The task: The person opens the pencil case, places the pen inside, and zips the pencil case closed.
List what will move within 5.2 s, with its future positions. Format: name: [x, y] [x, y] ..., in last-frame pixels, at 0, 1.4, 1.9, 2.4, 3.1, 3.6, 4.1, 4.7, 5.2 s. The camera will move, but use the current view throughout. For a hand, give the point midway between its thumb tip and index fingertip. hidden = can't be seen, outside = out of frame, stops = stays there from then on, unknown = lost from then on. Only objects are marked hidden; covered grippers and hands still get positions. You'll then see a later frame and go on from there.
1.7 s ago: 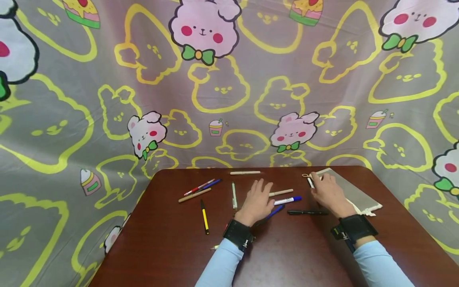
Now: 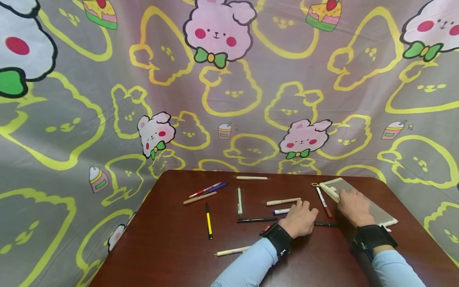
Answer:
cream mesh pencil case: [361, 203] [354, 216] [352, 220] [350, 221] [349, 221] [350, 221] stops
black pen: [323, 225] [318, 218] [321, 217] [332, 214] [336, 216] hidden hidden hidden hidden
left hand: [312, 221] [311, 227] [324, 217] [334, 213] [339, 216] [333, 208] [325, 202] [325, 197] [326, 207]
right hand: [344, 201] [350, 207] [347, 209] [343, 209] [345, 208] [348, 208] [351, 207] stops

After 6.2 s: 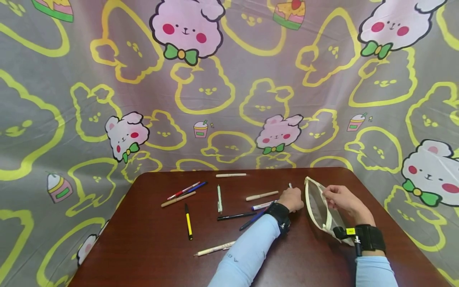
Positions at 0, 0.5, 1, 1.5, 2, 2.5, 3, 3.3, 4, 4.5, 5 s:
white marker with red cap: [291, 187] [291, 190] [295, 189] [304, 198] hidden hidden hidden hidden hidden hidden hidden
white marker with blue cap: [264, 206] [264, 206] [264, 206] [264, 206] [264, 206] [264, 206] [264, 206] [264, 206] [264, 206] [279, 200] [277, 191]
left hand: [300, 205] [298, 194] [301, 195] [309, 203] [316, 206] [317, 203] [303, 199] [287, 196] [271, 203] [270, 205] [272, 197]

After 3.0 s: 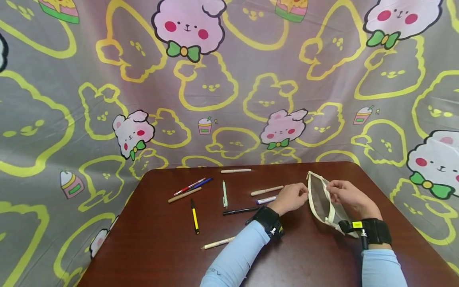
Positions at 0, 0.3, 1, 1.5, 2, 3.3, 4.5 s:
white marker with blue cap: [268, 200] [268, 200] [268, 200] [281, 194] [280, 185] [309, 196] [322, 196]
left hand: [308, 194] [291, 191] [276, 198] [275, 200] [276, 192] [311, 196] [303, 194]

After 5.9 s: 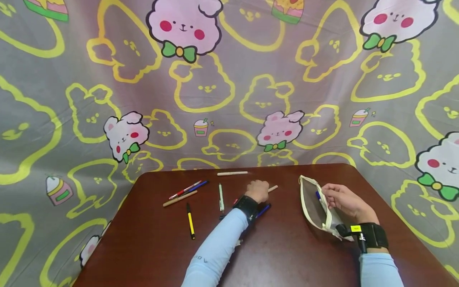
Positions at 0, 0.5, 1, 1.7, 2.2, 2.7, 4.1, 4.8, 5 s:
beige pen: [270, 190] [267, 187] [274, 188] [294, 195] [309, 198] [319, 204] stops
left hand: [265, 196] [263, 194] [275, 191] [296, 196] [311, 201] [310, 197] [274, 202] [262, 212] [260, 214]

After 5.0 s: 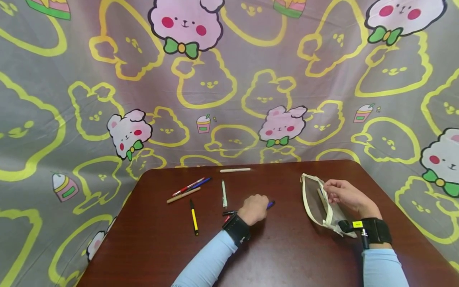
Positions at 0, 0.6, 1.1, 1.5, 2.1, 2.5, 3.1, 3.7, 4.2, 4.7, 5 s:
blue pen: [269, 205] [270, 205] [270, 202] [275, 205] [291, 198] [303, 200] [308, 199] [317, 202] stops
left hand: [263, 211] [264, 213] [266, 211] [277, 200] [292, 194] [304, 195] [310, 195] [310, 199] [297, 196] [274, 193] [257, 199]

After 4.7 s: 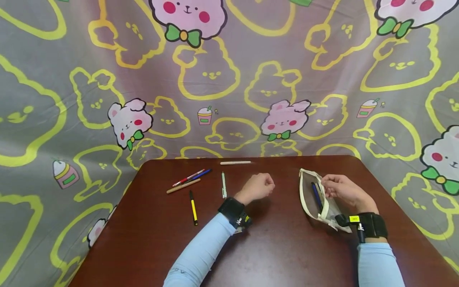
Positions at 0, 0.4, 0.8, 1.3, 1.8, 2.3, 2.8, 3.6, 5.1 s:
thin black pen: [233, 204] [233, 204] [233, 204] [254, 200] [254, 199] [261, 194] [267, 199] [291, 197] [314, 199]
left hand: [274, 187] [257, 192] [249, 200] [246, 203] [246, 203] [254, 201] [268, 193] [292, 193] [308, 193]

